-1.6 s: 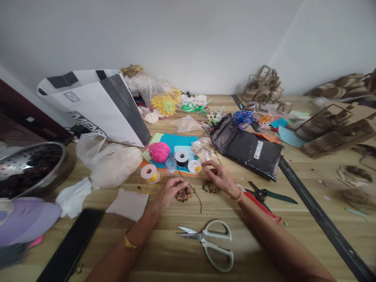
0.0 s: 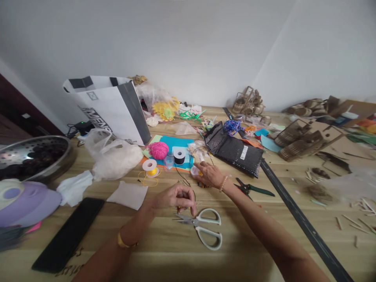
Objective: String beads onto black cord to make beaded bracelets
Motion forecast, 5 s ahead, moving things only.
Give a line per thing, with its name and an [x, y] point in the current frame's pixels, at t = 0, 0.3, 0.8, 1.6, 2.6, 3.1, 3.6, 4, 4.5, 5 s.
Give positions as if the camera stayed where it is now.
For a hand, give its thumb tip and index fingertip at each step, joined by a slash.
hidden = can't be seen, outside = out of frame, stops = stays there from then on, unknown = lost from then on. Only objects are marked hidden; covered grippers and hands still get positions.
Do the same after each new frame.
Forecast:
multicolored beaded bracelet: [182, 208] [180, 218] [184, 225] [190, 235] [185, 189] [187, 186] [185, 184] [187, 191] [181, 191] [181, 191]
white spool of clear thread with yellow label: [196, 170] [196, 163] [190, 158] [193, 161] [194, 158] stops
left hand: [194, 204]/[190, 207] [194, 216]/[189, 217] [200, 225]/[194, 223] [207, 236]/[200, 234] [192, 185]/[189, 180] [193, 187]/[191, 180] [184, 181]/[184, 181] [189, 184]/[188, 187] [186, 183]/[185, 188] [187, 183]/[185, 187]
right hand: [195, 176]/[195, 166] [195, 167]/[193, 158] [190, 163]/[187, 153] [195, 167]/[190, 158] [192, 182]/[190, 183] [191, 179]/[192, 181] [193, 176]/[194, 178] [189, 182]/[190, 185] [191, 181]/[191, 184] [191, 188]/[182, 179]

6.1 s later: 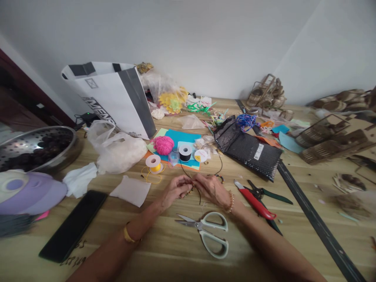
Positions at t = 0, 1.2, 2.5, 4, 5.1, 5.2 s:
left hand: [194, 186]/[193, 185] [194, 186]/[191, 188] [192, 188]/[190, 188] [191, 179]/[188, 183] [193, 185]/[193, 183] [192, 185]/[193, 182]
right hand: [194, 183]/[193, 186] [194, 180]/[196, 186] [194, 180]/[196, 185] [191, 183]/[192, 186] [200, 174]/[198, 171] [201, 173]/[200, 170]

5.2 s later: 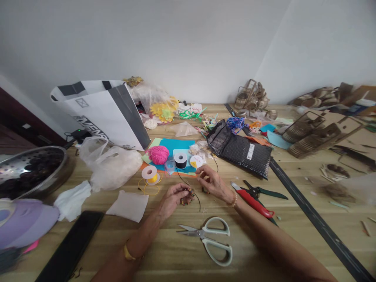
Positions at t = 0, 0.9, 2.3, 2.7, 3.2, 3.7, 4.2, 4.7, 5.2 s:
white-handled scissors: [203, 234] [203, 234] [202, 234] [205, 241] [209, 210] [208, 202] [205, 208] stops
left hand: [190, 192]/[190, 190] [190, 192]/[192, 194] [189, 190]/[190, 189] [188, 191]/[189, 188] [188, 189]/[185, 184] [188, 188]/[185, 188] [187, 184]/[185, 188] [189, 186]/[184, 189] [191, 189]/[186, 191]
right hand: [197, 179]/[196, 176] [192, 192]/[193, 194] [220, 248]/[198, 231] [230, 258]/[204, 232] [215, 225]/[202, 217] [214, 203]/[201, 208] [213, 210]/[197, 214] [212, 207]/[197, 215] [211, 205]/[197, 213]

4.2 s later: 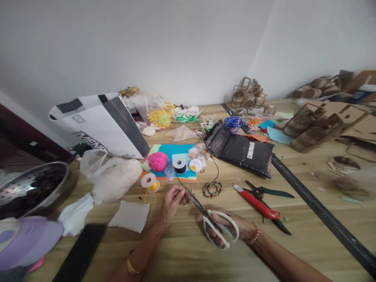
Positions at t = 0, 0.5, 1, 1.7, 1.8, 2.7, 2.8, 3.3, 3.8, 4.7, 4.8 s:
multicolored beaded bracelet: [184, 197] [185, 199] [188, 201] [190, 203] [190, 203] [188, 202] [187, 202] [197, 207] [200, 208] [196, 209] [196, 210]
white-handled scissors: [206, 214] [206, 213] [206, 212] [206, 209] [208, 208] [217, 194] [219, 195] [212, 198] [207, 193] [208, 195] [207, 197]
left hand: [187, 190]/[184, 194] [188, 192]/[184, 196] [190, 195]/[186, 198] [192, 196]/[188, 200] [191, 195]/[188, 199] [195, 206]/[197, 192] [193, 206]/[195, 191] [199, 205]/[197, 206] [190, 194]/[190, 200] [196, 205]/[196, 205] [195, 206]/[196, 206]
right hand: [213, 216]/[199, 221] [212, 213]/[198, 222] [212, 211]/[198, 220] [211, 208]/[200, 219] [212, 207]/[201, 217] [216, 201]/[208, 193] [214, 203]/[208, 192] [205, 210]/[205, 193] [201, 207]/[200, 192] [201, 209]/[200, 192] [200, 211]/[200, 194]

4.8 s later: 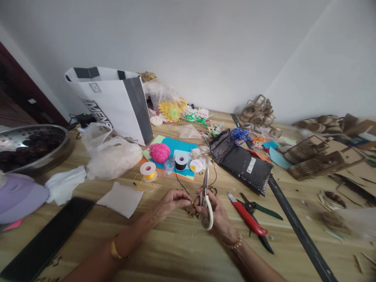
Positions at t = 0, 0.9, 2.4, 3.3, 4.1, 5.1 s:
multicolored beaded bracelet: [191, 208] [186, 212] [186, 210] [182, 203] [178, 195] [180, 197]
white-handled scissors: [206, 198] [201, 200] [203, 195] [209, 190] [211, 205] [209, 209]
left hand: [191, 204]/[192, 204] [191, 205]/[190, 208] [193, 207]/[192, 209] [187, 197]/[187, 197] [182, 191]/[182, 189] [182, 195]/[181, 192]
right hand: [196, 210]/[197, 194] [192, 209]/[193, 193] [195, 206]/[196, 190] [203, 197]/[202, 184] [212, 215]/[202, 211] [211, 221]/[205, 219]

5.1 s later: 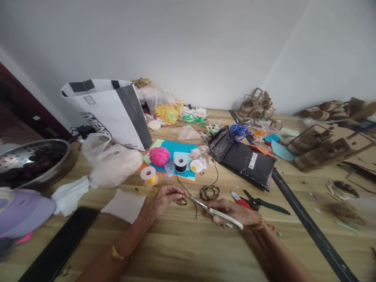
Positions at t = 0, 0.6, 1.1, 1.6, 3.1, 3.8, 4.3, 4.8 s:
multicolored beaded bracelet: [181, 199] [182, 201] [182, 202] [181, 202] [177, 196] [186, 206] [193, 207] [193, 207]
white-handled scissors: [210, 210] [207, 209] [205, 209] [204, 209] [209, 223] [202, 234] stops
left hand: [183, 197]/[182, 194] [183, 196]/[183, 194] [182, 196]/[182, 193] [183, 198]/[182, 194] [179, 190]/[178, 187] [191, 201]/[190, 198] [192, 206]/[193, 193] [191, 196]/[192, 206]
right hand: [213, 221]/[207, 220] [210, 221]/[204, 220] [207, 223]/[202, 218] [204, 223]/[202, 219] [211, 232]/[210, 231] [195, 217]/[195, 196] [198, 198]/[196, 201] [197, 197]/[195, 202]

